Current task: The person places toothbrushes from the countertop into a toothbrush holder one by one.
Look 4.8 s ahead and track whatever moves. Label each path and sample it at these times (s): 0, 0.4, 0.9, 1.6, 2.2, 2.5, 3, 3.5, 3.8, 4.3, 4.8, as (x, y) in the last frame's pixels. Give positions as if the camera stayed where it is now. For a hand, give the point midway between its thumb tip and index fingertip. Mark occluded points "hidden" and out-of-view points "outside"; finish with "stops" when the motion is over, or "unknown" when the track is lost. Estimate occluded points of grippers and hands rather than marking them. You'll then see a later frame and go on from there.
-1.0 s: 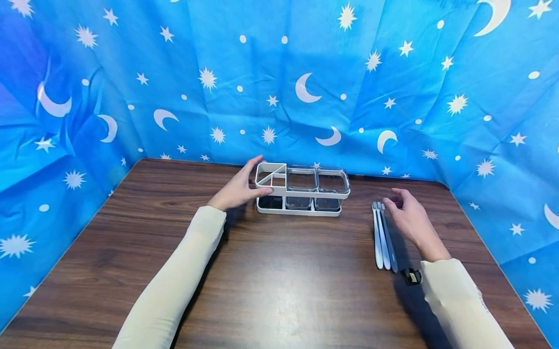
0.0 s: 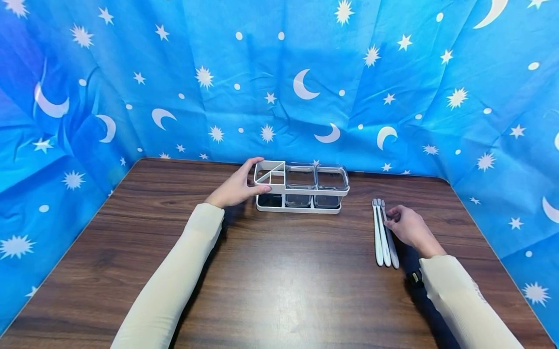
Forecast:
gray toothbrush: (390, 234) (389, 233) (397, 216) (380, 165) (329, 160) (304, 161) (281, 158) (272, 164) (270, 171) (270, 178) (271, 181)
right hand: (386, 220) (386, 221) (396, 205) (376, 164) (327, 156) (303, 158) (275, 155) (267, 160) (265, 166) (265, 174) (265, 180)

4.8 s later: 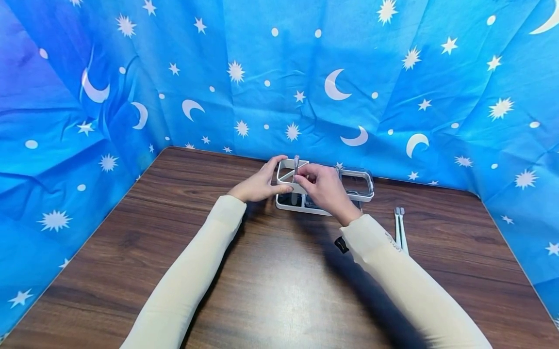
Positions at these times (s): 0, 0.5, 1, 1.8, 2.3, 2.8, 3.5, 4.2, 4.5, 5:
white toothbrush: (404, 238) (404, 238) (404, 238) (404, 238) (404, 238) (404, 238) (404, 238) (414, 252) (415, 255) (420, 257)
right hand: (291, 178) (296, 177) (329, 172) (373, 181) (391, 192) (400, 205) (402, 226) (402, 232) stops

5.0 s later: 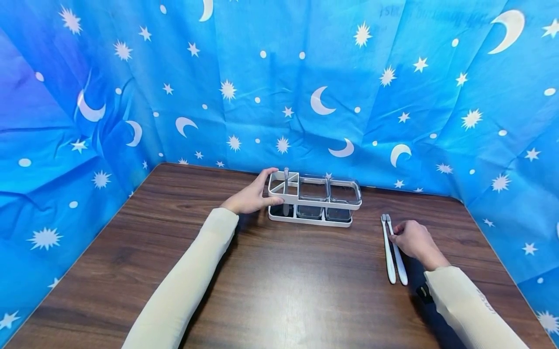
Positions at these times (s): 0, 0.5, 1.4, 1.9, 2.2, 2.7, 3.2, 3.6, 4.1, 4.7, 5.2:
white toothbrush: (397, 249) (405, 241) (388, 182) (375, 169) (367, 166) (350, 166) (333, 167) (318, 171) (305, 177) (297, 185) (293, 191)
right hand: (392, 239) (398, 230) (387, 176) (373, 168) (366, 168) (348, 168) (332, 165) (316, 169) (304, 177) (294, 182) (289, 185)

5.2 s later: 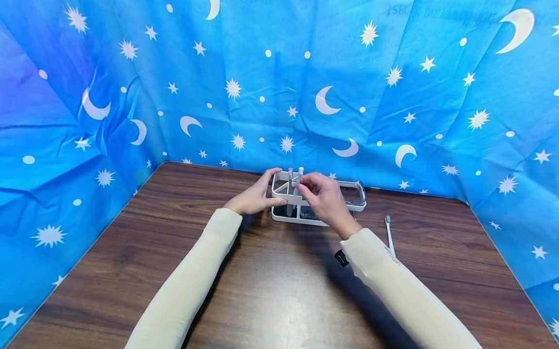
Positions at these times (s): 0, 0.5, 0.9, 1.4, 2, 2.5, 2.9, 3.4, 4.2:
right hand: (294, 185) (292, 190) (296, 192) (316, 186) (348, 177) (368, 181) (376, 182) (387, 190) (390, 207)

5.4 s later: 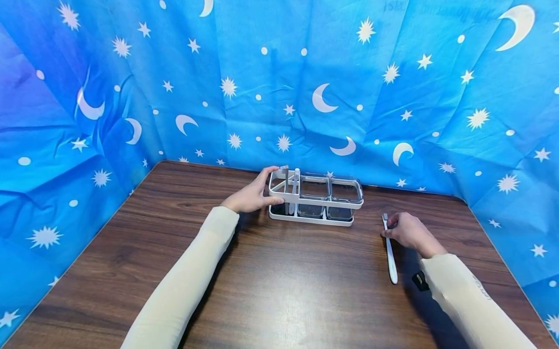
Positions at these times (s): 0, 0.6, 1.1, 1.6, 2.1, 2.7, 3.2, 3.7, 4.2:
white toothbrush: (390, 248) (390, 249) (398, 238) (395, 219) hidden hidden (350, 173) (316, 175) (306, 183)
right hand: (385, 233) (383, 236) (389, 224) (388, 205) (400, 179) (393, 164) (347, 167) (315, 173) (305, 180)

